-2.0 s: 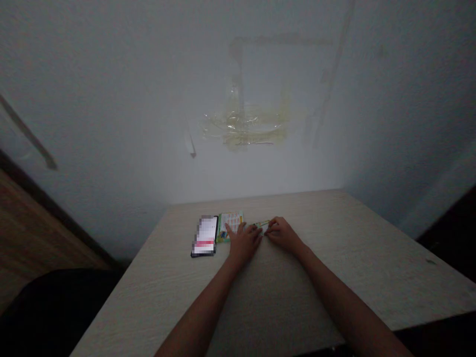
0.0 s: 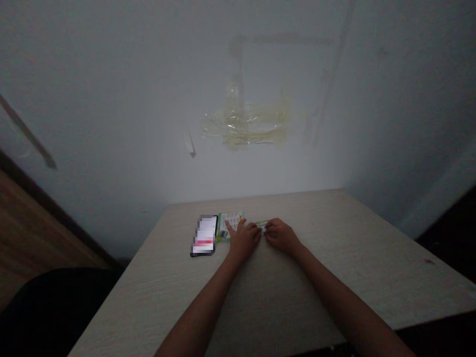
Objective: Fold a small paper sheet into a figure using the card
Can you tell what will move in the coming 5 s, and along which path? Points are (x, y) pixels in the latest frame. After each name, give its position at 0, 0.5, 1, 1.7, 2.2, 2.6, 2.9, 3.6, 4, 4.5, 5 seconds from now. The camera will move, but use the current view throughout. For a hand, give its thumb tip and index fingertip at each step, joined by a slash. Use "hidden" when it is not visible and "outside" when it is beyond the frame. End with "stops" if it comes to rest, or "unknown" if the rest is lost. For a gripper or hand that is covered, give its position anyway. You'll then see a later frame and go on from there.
right hand: (268, 235)/(265, 236) (268, 235)/(263, 234) (268, 238)/(262, 237) (269, 238)/(262, 237) (270, 236)/(263, 236) (271, 233)/(267, 232) (272, 230)/(269, 229) (275, 226)/(270, 223) (275, 226)/(271, 221) (270, 235)/(267, 235) (271, 231)/(268, 230)

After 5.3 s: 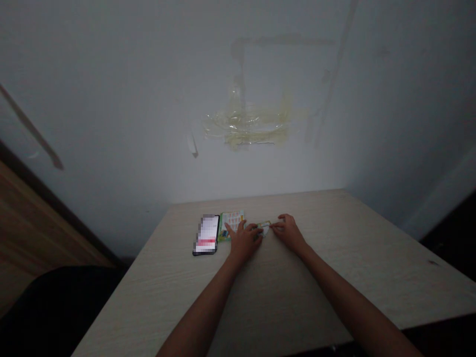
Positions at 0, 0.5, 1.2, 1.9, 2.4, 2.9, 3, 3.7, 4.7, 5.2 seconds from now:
right hand: (273, 227)/(272, 225) (274, 226)/(272, 224) (272, 230)/(274, 227) (269, 237)/(273, 227) (274, 232)/(272, 231) (274, 231)/(272, 231) (274, 228)/(273, 227) (275, 228)/(273, 225) (271, 234)/(274, 226) (270, 237)/(274, 226)

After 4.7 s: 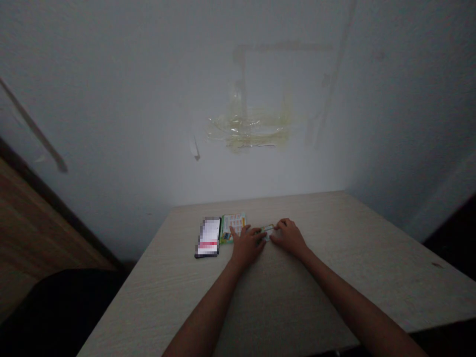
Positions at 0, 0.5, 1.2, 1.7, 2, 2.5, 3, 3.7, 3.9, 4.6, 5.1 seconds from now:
right hand: (273, 237)/(276, 229) (272, 240)/(275, 228) (274, 237)/(273, 237) (276, 230)/(275, 230) (277, 228)/(276, 228) (276, 231)/(275, 229) (275, 233)/(277, 229) (273, 240)/(275, 228) (272, 240)/(275, 228) (275, 234)/(274, 234) (278, 231)/(276, 228)

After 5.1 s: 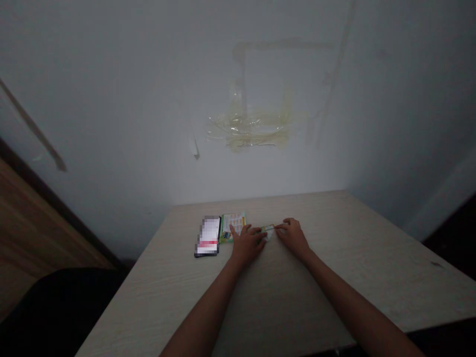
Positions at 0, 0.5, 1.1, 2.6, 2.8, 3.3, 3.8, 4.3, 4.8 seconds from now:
right hand: (277, 230)/(276, 227) (274, 239)/(269, 238) (270, 241)/(268, 240) (269, 238)/(270, 238) (270, 237)/(270, 238) (269, 238)/(269, 239) (270, 239)/(266, 239) stops

